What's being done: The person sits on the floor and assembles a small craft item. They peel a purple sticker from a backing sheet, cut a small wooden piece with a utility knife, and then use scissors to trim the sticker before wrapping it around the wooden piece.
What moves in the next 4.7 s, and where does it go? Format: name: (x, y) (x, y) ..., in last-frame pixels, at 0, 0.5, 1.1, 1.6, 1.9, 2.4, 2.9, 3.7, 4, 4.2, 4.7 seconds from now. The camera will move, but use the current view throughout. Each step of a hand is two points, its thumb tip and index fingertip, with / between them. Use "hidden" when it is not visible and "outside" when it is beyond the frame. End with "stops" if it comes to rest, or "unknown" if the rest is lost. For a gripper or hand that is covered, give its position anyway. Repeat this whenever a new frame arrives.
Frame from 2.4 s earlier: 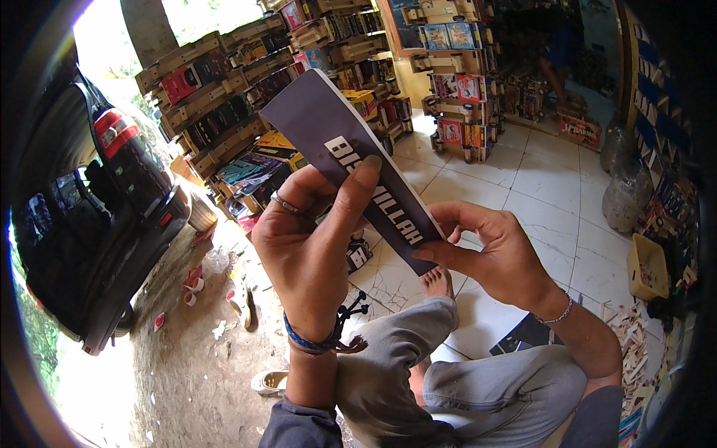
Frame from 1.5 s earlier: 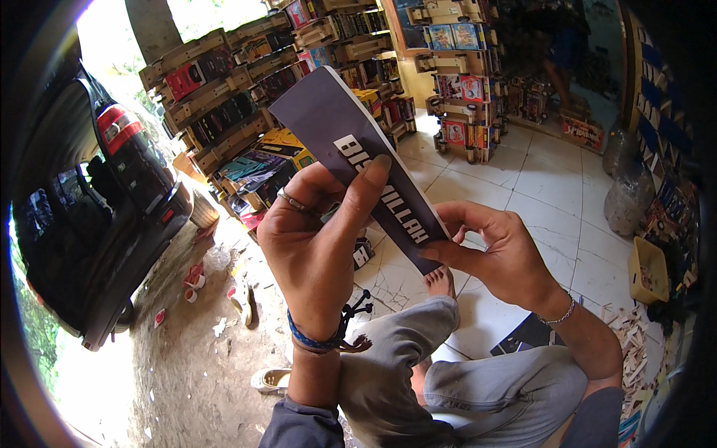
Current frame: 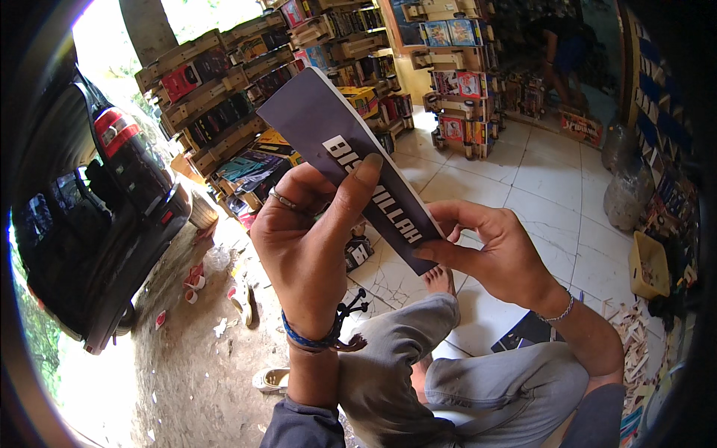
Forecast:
purple BISMILLAH sticker with attached wooden piece: (354, 174) (352, 173) (352, 174) (353, 175) (352, 175) (352, 174) (353, 173) (354, 173) (353, 174) (355, 174) (372, 180)

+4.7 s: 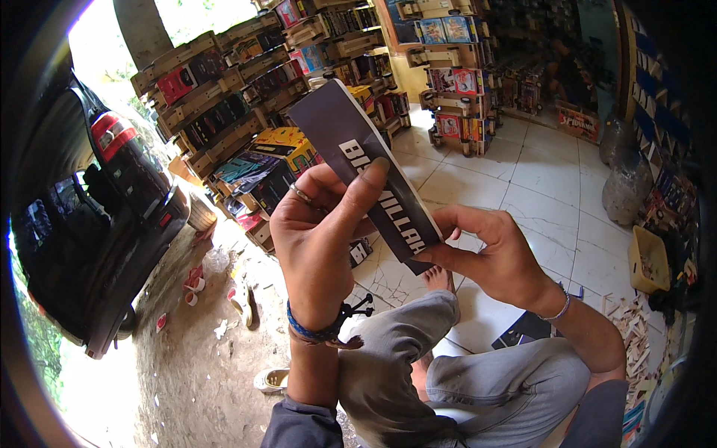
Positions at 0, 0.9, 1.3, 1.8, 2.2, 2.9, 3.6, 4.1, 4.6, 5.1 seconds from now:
purple BISMILLAH sticker with attached wooden piece: (367, 179) (424, 168) (446, 158) (451, 156) (440, 129) (450, 101) (468, 91) (477, 93) (444, 201) (514, 323)
left hand: (372, 168)/(363, 168) (427, 165)/(422, 167) (443, 153)/(438, 152) (448, 143)/(445, 143) (446, 128)/(436, 120) (460, 116)/(443, 88) (502, 106)/(478, 90) (497, 108)/(462, 97) (484, 264)/(466, 188) (521, 335)/(525, 318)
right hand: (426, 257)/(418, 235) (462, 259)/(463, 224) (487, 231)/(501, 195) (490, 242)/(495, 202) (494, 237)/(503, 181) (506, 233)/(511, 169) (517, 231)/(525, 166) (532, 254)/(527, 177) (493, 296)/(506, 272) (542, 311)/(548, 302)

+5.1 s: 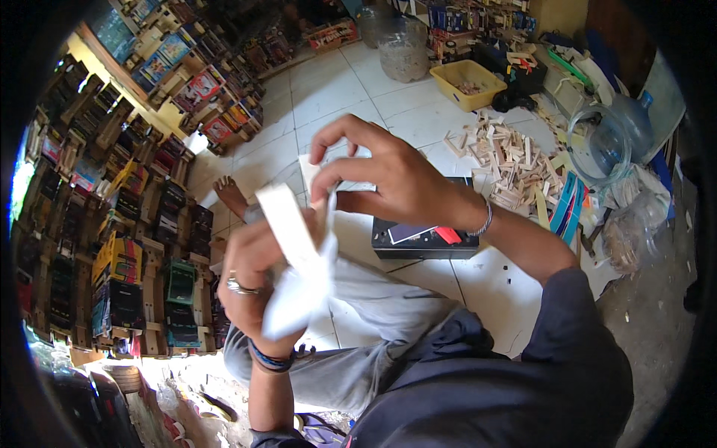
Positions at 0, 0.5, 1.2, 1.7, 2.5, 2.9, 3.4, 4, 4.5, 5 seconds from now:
purple BISMILLAH sticker with attached wooden piece: (303, 246) (384, 231) (395, 242) (390, 234) (396, 228) stops
plain purple sticker sheet with white border: (410, 232) (410, 232) (410, 232) (431, 205) (445, 184) stops
red utility knife with wide blade: (446, 233) (446, 233) (446, 233) (446, 233) (443, 247) (430, 256) (425, 258) stops
left hand: (316, 250)/(294, 236) (362, 256)/(356, 225) (390, 245)/(383, 237) (388, 234)/(379, 227) (392, 247)/(400, 230) stops
right hand: (333, 209)/(322, 199) (390, 219)/(378, 210) (430, 228)/(427, 213) (447, 209)/(444, 195) (449, 253)/(448, 242) (449, 267)/(428, 248) (448, 269)/(424, 248) (445, 264)/(420, 245) (447, 261)/(418, 244) (455, 262)/(423, 245)

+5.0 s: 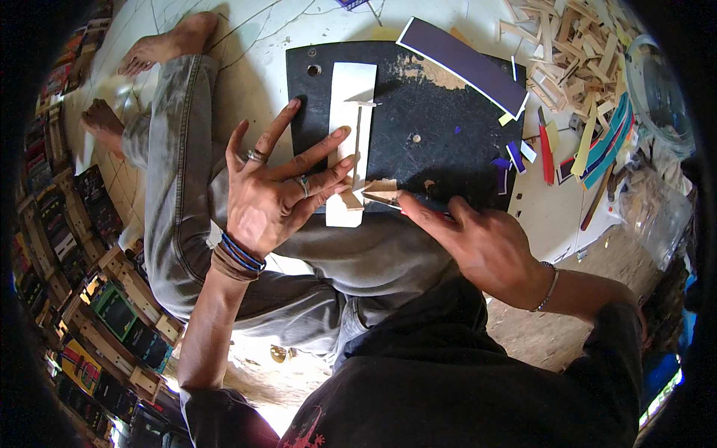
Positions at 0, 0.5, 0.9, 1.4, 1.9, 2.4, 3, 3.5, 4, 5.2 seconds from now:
purple BISMILLAH sticker with attached wooden piece: (351, 144) (351, 144) (352, 145) (351, 145) (352, 144) (351, 144) (351, 145) (350, 145) (305, 141) (377, 161)
red utility knife with wide blade: (407, 206) (423, 217) (424, 159) (411, 145) (410, 139) (405, 141) (429, 148) (541, 261) (522, 242) (469, 186)
left hand: (339, 195)/(350, 166) (339, 195)/(347, 168) (348, 143)/(342, 118) (353, 143)/(351, 116) (352, 144)/(353, 117) (347, 143)/(352, 115) (351, 142)/(352, 115) (348, 105)/(358, 87) (304, 194)/(293, 181) (377, 148)/(380, 112)
right hand: (460, 226)/(406, 196) (458, 215)/(423, 179) (459, 152)/(435, 115) (454, 134)/(424, 102) (452, 130)/(421, 96) (458, 133)/(419, 94) (467, 141)/(436, 102) (497, 185)/(514, 135) (484, 174)/(489, 132) (475, 164)/(454, 132)

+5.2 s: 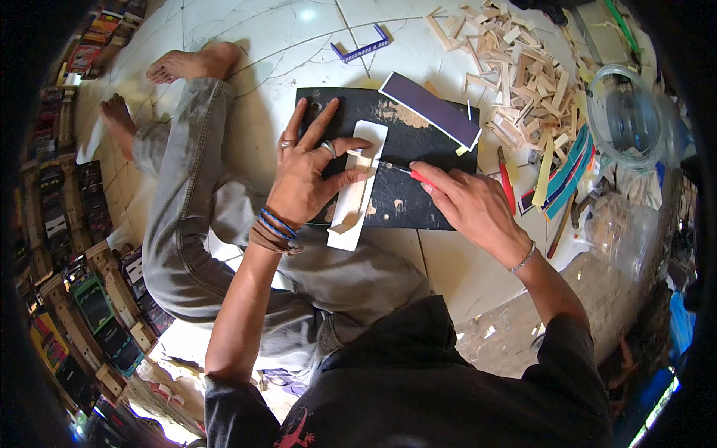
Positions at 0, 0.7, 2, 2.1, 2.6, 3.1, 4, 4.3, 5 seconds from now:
purple BISMILLAH sticker with attached wooden piece: (357, 186) (357, 185) (350, 152) (351, 152) (351, 152) (351, 153) (354, 155) (347, 160) (174, 288)
red utility knife with wide blade: (421, 177) (415, 169) (408, 193) (407, 193) (405, 193) (402, 194) (433, 183) (436, 175) (348, 308)
left hand: (358, 175)/(363, 145) (359, 174)/(361, 151) (352, 170)/(323, 97) (352, 170)/(323, 97) (352, 173)/(324, 99) (353, 172)/(325, 99) (358, 153)/(348, 111) (331, 146)/(327, 130) (188, 312)/(159, 278)
right hand: (438, 191)/(421, 165) (438, 185)/(418, 160) (424, 205)/(409, 181) (423, 205)/(408, 180) (423, 206)/(407, 181) (423, 207)/(406, 182) (441, 197)/(434, 165) (429, 181)/(435, 152) (215, 319)/(221, 295)

